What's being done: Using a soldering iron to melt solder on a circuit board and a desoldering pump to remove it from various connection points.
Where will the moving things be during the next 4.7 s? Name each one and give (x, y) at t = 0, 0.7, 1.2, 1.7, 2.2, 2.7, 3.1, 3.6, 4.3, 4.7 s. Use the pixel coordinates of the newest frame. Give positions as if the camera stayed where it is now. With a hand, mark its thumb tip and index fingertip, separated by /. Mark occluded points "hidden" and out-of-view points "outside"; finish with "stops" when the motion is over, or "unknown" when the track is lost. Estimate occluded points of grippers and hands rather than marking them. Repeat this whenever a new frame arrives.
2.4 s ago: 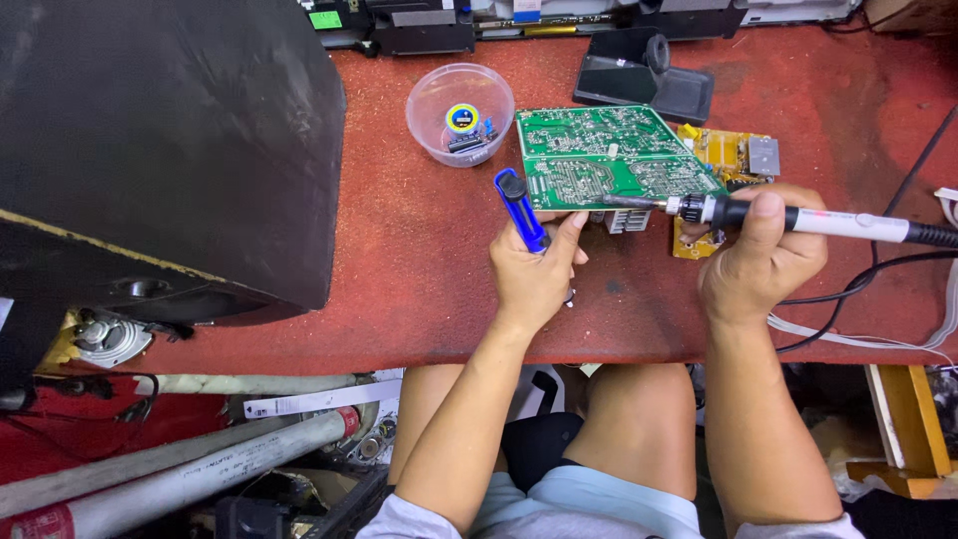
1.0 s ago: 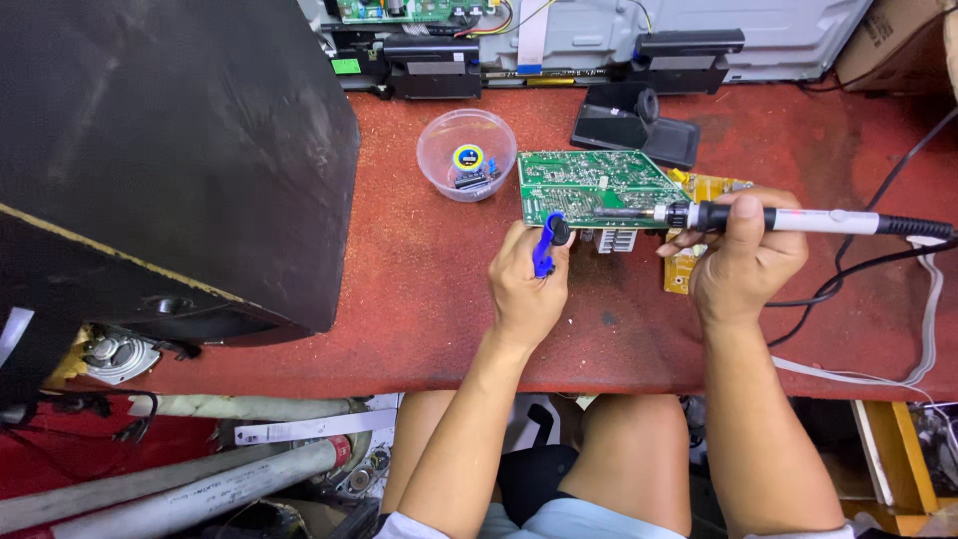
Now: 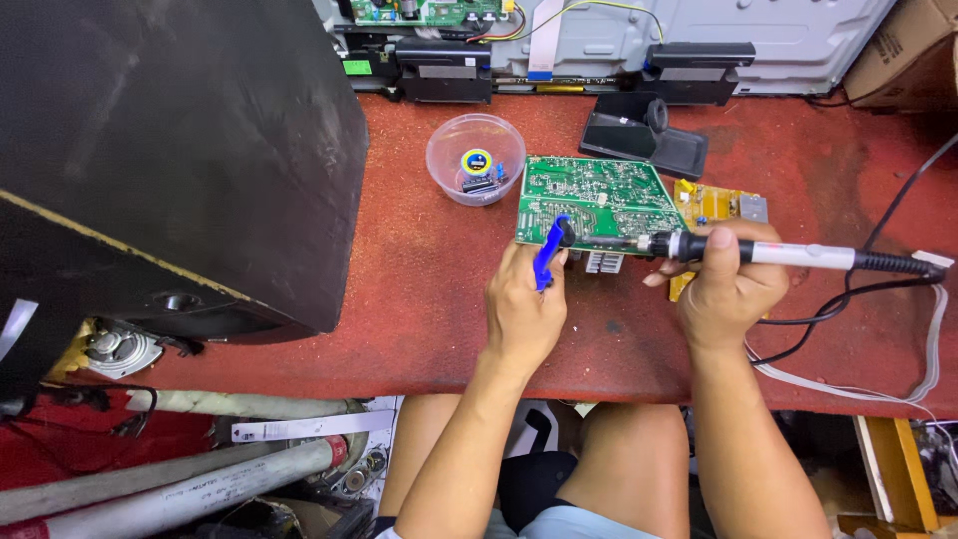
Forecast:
green circuit board: (599, 202) (604, 207) (611, 204) (612, 208) (611, 210) (603, 185) (592, 165) (613, 205) (617, 214) (616, 215)
white and black soldering iron: (748, 252) (767, 258) (786, 252) (782, 259) (775, 267) (775, 207) (758, 144) (780, 255) (771, 278) (768, 277)
blue and silver desoldering pump: (545, 273) (540, 279) (559, 276) (559, 282) (561, 287) (556, 237) (536, 206) (560, 282) (559, 293) (555, 291)
left hand: (558, 257)/(548, 258) (575, 264)/(566, 263) (581, 258)/(567, 275) (578, 263)/(559, 297) (573, 272)/(563, 298) (575, 219)/(561, 221) (558, 186)/(552, 183) (577, 264)/(571, 279) (584, 278)/(574, 305) (583, 277)/(579, 293)
right hand: (724, 232)/(712, 240) (747, 235)/(734, 245) (764, 229)/(754, 239) (762, 237)/(747, 249) (748, 245)/(732, 255) (744, 185)/(735, 193) (728, 120)/(724, 137) (756, 230)/(739, 244) (748, 259)/(735, 265) (744, 258)/(729, 262)

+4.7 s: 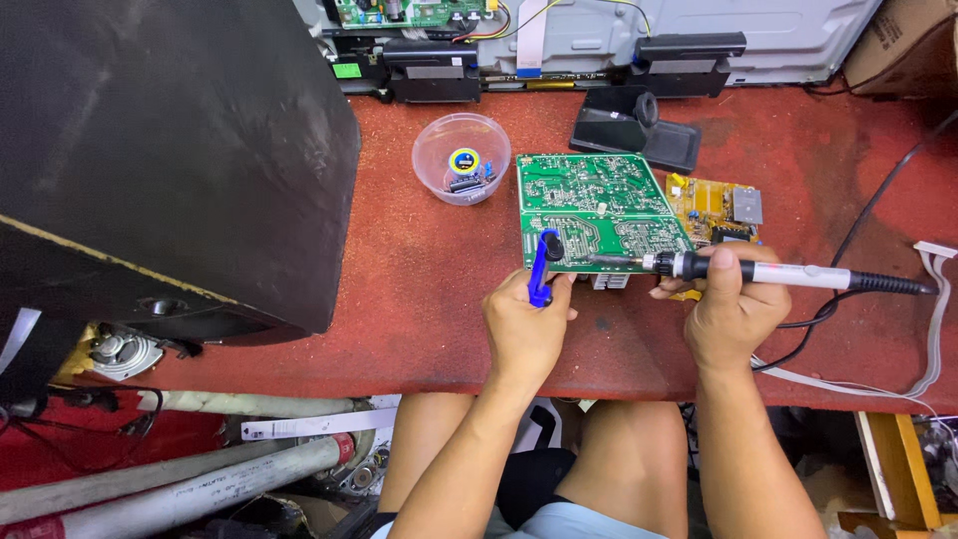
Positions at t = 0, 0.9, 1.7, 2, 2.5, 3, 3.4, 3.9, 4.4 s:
white and black soldering iron: (750, 271) (746, 276) (746, 290) (746, 291) (750, 287) (753, 284) (750, 278) stops
right hand: (724, 252)/(712, 256) (716, 258)/(707, 261) (713, 274)/(712, 270) (714, 274)/(709, 270) (719, 271)/(711, 267) (724, 267)/(716, 265) (720, 261)/(712, 259) stops

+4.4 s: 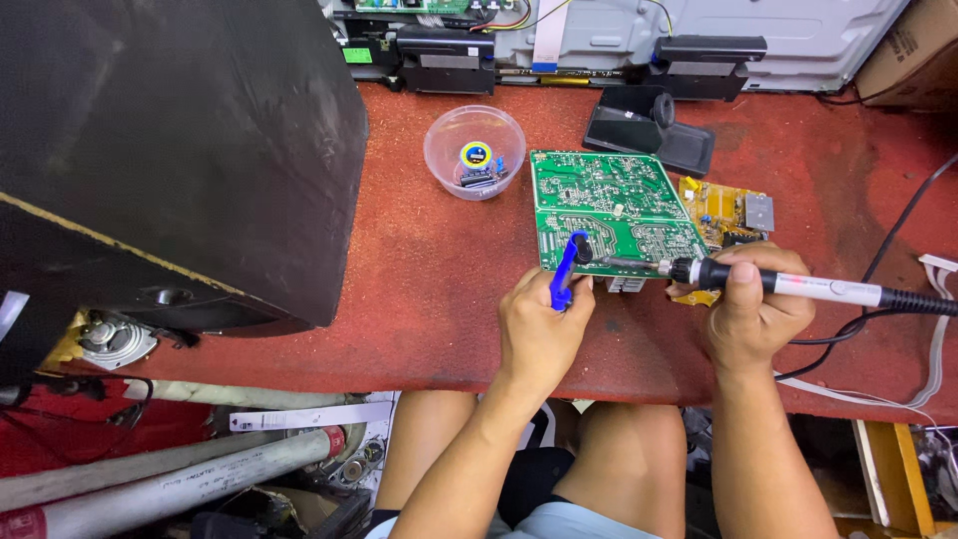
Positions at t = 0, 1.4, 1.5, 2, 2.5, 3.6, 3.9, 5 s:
blue and silver desoldering pump: (561, 292) (564, 290) (565, 289) (563, 286) (566, 282) (557, 275) (557, 274) (489, 237)
left hand: (583, 281)/(574, 296) (573, 293)/(560, 304) (572, 292)/(558, 306) (571, 291)/(554, 304) (575, 284)/(555, 297) (575, 282)/(539, 296) (574, 283)/(536, 297) (530, 251)/(523, 258)
right hand: (744, 266)/(735, 265) (755, 266)/(735, 269) (756, 265)/(735, 271) (753, 264)/(733, 268) (760, 259)/(740, 264) (765, 249)/(744, 253) (762, 247)/(743, 251) (756, 266)/(735, 265)

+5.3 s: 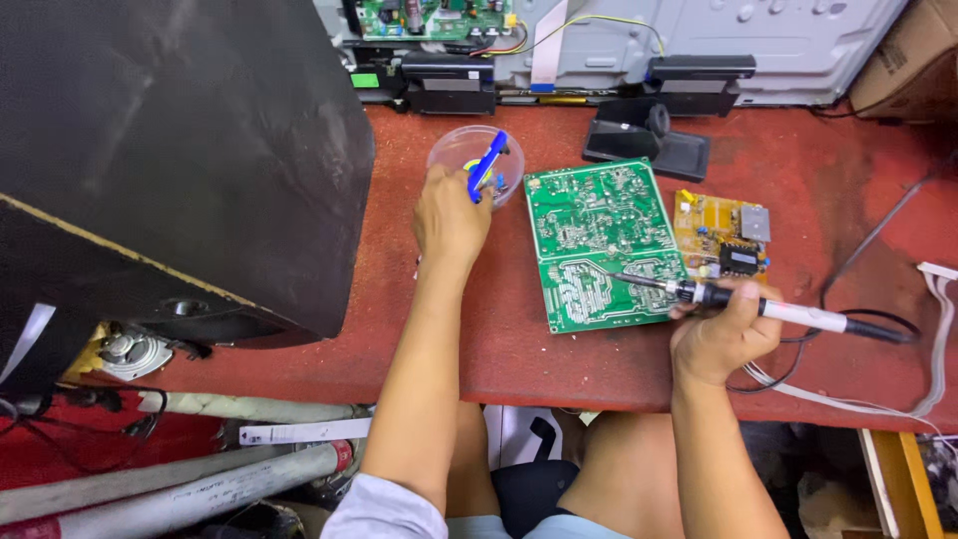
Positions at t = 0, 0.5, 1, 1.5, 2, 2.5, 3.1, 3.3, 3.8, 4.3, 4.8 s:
white and black soldering iron: (760, 307) (764, 303) (770, 323) (770, 306) (733, 336) (715, 329) (712, 325) (709, 333) (705, 336) (700, 332) (733, 325)
blue and silver desoldering pump: (476, 184) (477, 201) (495, 327) (498, 336) (463, 333) (428, 308) (443, 303) stops
left hand: (490, 188)/(471, 183) (488, 205)/(469, 185) (534, 310)/(521, 292) (534, 314)/(524, 291) (498, 311)/(491, 287) (360, 278)/(436, 265) (447, 265)/(460, 251) (453, 265)/(459, 247) (438, 260)/(467, 250) (373, 278)/(448, 254) (388, 267)/(453, 253)
right hand: (752, 287)/(726, 291) (752, 273)/(731, 281) (762, 292)/(741, 300) (769, 282)/(741, 283) (733, 314)/(707, 314) (687, 305)/(685, 313) (687, 300)/(685, 310) (684, 307)/(681, 318) (682, 311)/(678, 322) (677, 308)/(676, 317) (717, 301)/(711, 314)

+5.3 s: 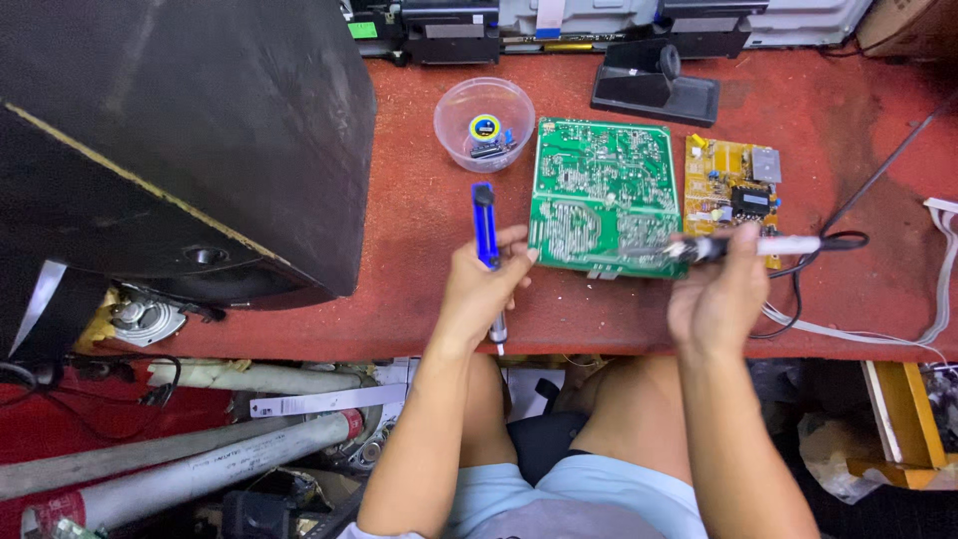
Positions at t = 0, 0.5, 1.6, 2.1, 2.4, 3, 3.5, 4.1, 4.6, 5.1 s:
green circuit board: (605, 196) (637, 150) (606, 193) stops
white and black soldering iron: (753, 246) (833, 162) (731, 259) (718, 281) stops
blue and silver desoldering pump: (491, 265) (511, 168) (484, 256) (466, 223) (488, 219) (513, 210) (505, 220) (486, 233) (483, 241) (482, 241)
left hand: (533, 257)/(523, 233) (562, 165)/(555, 150) (519, 229)/(512, 231) (458, 196)/(465, 187) (484, 195)/(494, 191) (527, 185)/(522, 172) (513, 194)/(508, 178) (475, 202)/(476, 189) (460, 215)/(471, 203) (459, 215)/(471, 201)
right hand: (758, 230)/(726, 240) (850, 131)/(801, 150) (714, 241)/(705, 244) (693, 262)/(693, 265) stops

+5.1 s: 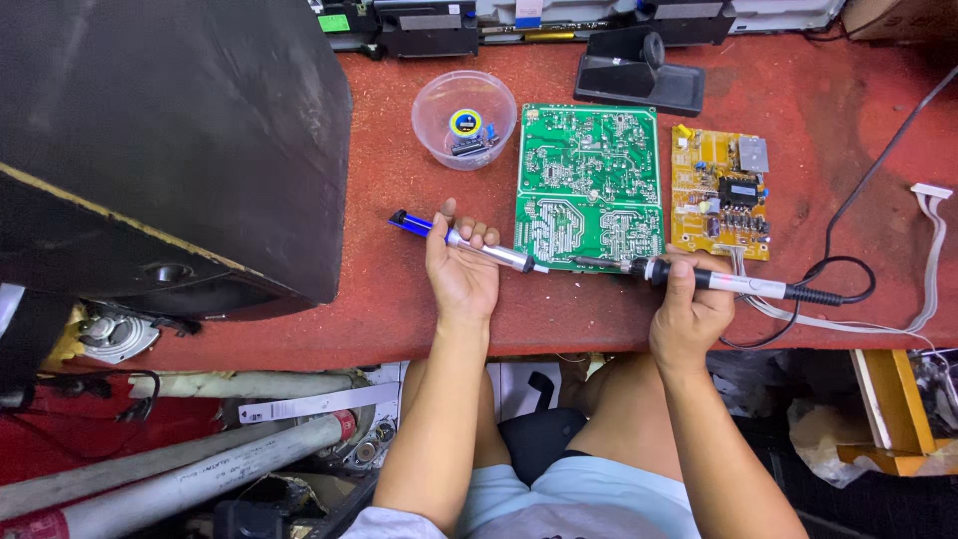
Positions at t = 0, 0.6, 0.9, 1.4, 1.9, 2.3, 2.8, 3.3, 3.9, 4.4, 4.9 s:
white and black soldering iron: (708, 280) (712, 285) (713, 288) (708, 287) (703, 294) (706, 293) (708, 293) (701, 302) (693, 315) stops
blue and silver desoldering pump: (464, 243) (434, 264) (458, 265) (506, 267) (504, 261) (504, 260) (498, 254) stops
left hand: (439, 217)/(451, 202) (354, 251)/(451, 284) (447, 249)/(462, 188) (518, 269)/(504, 202) (514, 263)/(508, 204) (513, 262)/(509, 203) (507, 255)/(503, 200) stops
right hand: (685, 260)/(682, 265) (692, 264)/(686, 270) (689, 267)/(687, 271) (683, 269)/(683, 271) (677, 273)/(678, 276) (679, 273)/(680, 276) (682, 275)/(681, 276) (670, 283)/(672, 282) (660, 294)/(664, 291) stops

